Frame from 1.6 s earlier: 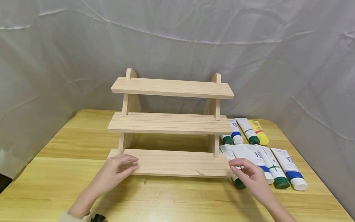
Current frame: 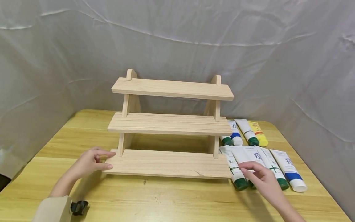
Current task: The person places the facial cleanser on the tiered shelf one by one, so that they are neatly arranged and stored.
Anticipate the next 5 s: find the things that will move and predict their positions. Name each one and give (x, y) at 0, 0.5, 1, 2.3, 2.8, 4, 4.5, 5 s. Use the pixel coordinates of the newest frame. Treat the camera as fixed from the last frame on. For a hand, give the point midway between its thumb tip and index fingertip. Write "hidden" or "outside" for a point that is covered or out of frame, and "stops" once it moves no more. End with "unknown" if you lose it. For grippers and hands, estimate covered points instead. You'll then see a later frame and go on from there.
white cleanser tube with blue band: (288, 170) (288, 170) (288, 170) (288, 170) (288, 170) hidden (289, 172) (291, 160)
right hand: (241, 166) (247, 166) (258, 163) (284, 159) (286, 163) unknown

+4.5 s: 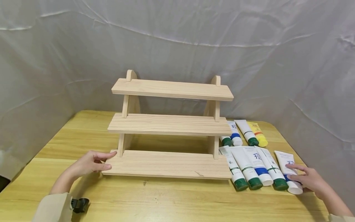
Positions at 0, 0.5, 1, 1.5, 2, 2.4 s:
white cleanser tube with blue band: (289, 171) (291, 160) (293, 148) (279, 137) (265, 125) hidden

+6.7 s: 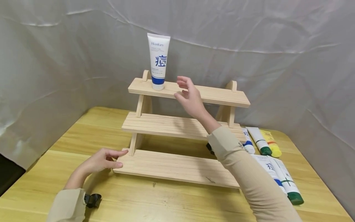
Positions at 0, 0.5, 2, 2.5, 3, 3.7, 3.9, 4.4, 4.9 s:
white cleanser tube with green cap: (286, 179) (286, 179) (286, 179) (286, 179) (286, 179) (286, 179) (286, 179) (286, 179) (298, 183)
right hand: (177, 85) (196, 96) (249, 138) (264, 150) (279, 158) (286, 169) (288, 172) stops

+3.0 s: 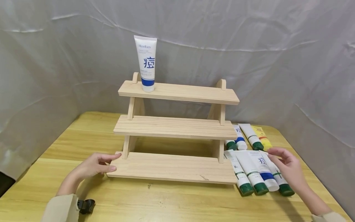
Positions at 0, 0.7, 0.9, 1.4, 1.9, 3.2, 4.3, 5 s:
white cleanser tube with green cap: (278, 175) (278, 175) (278, 175) (278, 175) (279, 173) (288, 159) (270, 134) (249, 121)
right hand: (270, 153) (278, 163) (279, 166) (277, 166) (277, 166) (288, 153) (276, 128) (249, 115)

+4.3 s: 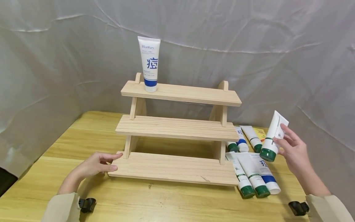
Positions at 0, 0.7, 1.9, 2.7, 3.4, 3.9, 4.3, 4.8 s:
white cleanser tube with green cap: (274, 136) (252, 122) (216, 83) (199, 68) (182, 66) stops
right hand: (278, 130) (252, 117) (216, 84) (195, 71) (180, 75) (180, 77) (179, 81) (185, 85)

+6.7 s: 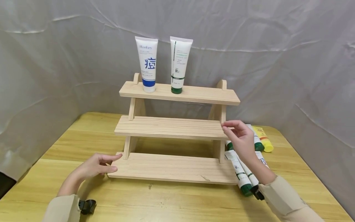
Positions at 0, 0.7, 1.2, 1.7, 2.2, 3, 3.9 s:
white cleanser tube with blue band: (262, 160) (262, 160) (262, 160) (262, 160) (262, 160) (266, 170) (266, 170)
right hand: (225, 126) (244, 140) (260, 149) (269, 157) (270, 164) (265, 170) (265, 169)

